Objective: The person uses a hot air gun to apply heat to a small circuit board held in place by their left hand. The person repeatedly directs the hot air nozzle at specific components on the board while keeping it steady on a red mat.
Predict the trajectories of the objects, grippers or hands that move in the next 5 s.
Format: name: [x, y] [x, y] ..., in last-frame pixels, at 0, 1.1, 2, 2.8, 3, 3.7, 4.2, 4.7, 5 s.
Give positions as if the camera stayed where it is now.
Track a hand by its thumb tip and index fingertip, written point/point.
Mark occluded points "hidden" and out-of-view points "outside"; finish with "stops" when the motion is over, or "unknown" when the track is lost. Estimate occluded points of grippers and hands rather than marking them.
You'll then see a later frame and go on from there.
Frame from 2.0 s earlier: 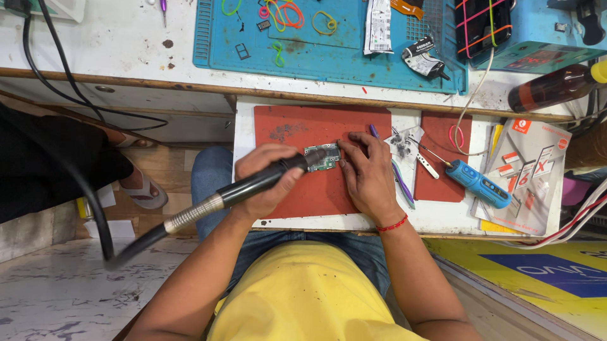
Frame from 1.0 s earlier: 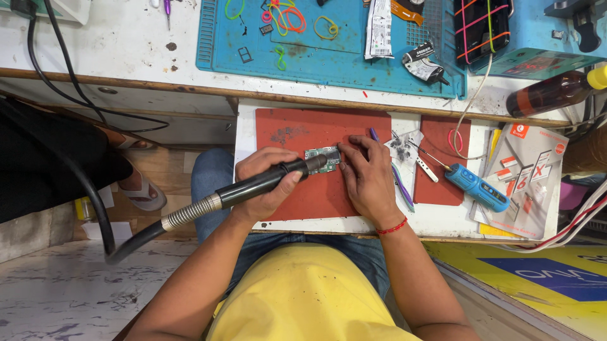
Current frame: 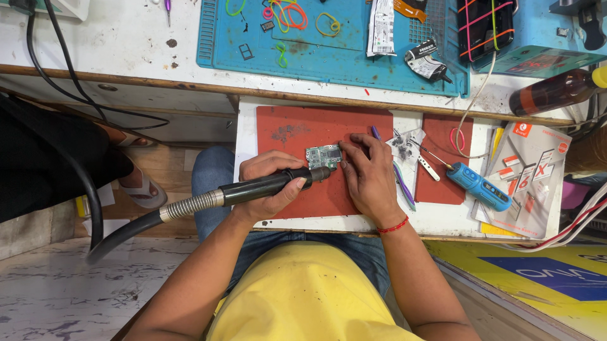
black hot air gun: [252, 189] [251, 187] [255, 242] [240, 192] [244, 183] [250, 176] [250, 170] [252, 164] [249, 159]
left hand: [303, 182]/[300, 167] [304, 176]/[298, 160] [301, 228]/[296, 215] [297, 179]/[290, 165] [298, 172]/[292, 155] [300, 161]/[294, 147] [300, 155]/[294, 139] [302, 148]/[296, 134] [301, 146]/[294, 132]
right hand: [343, 163]/[342, 144] [343, 163]/[342, 144] [341, 220]/[339, 200] [341, 174]/[340, 153] [340, 163]/[340, 142] [343, 154]/[342, 132] [344, 150]/[344, 128] [343, 143]/[342, 121] [343, 141]/[342, 120]

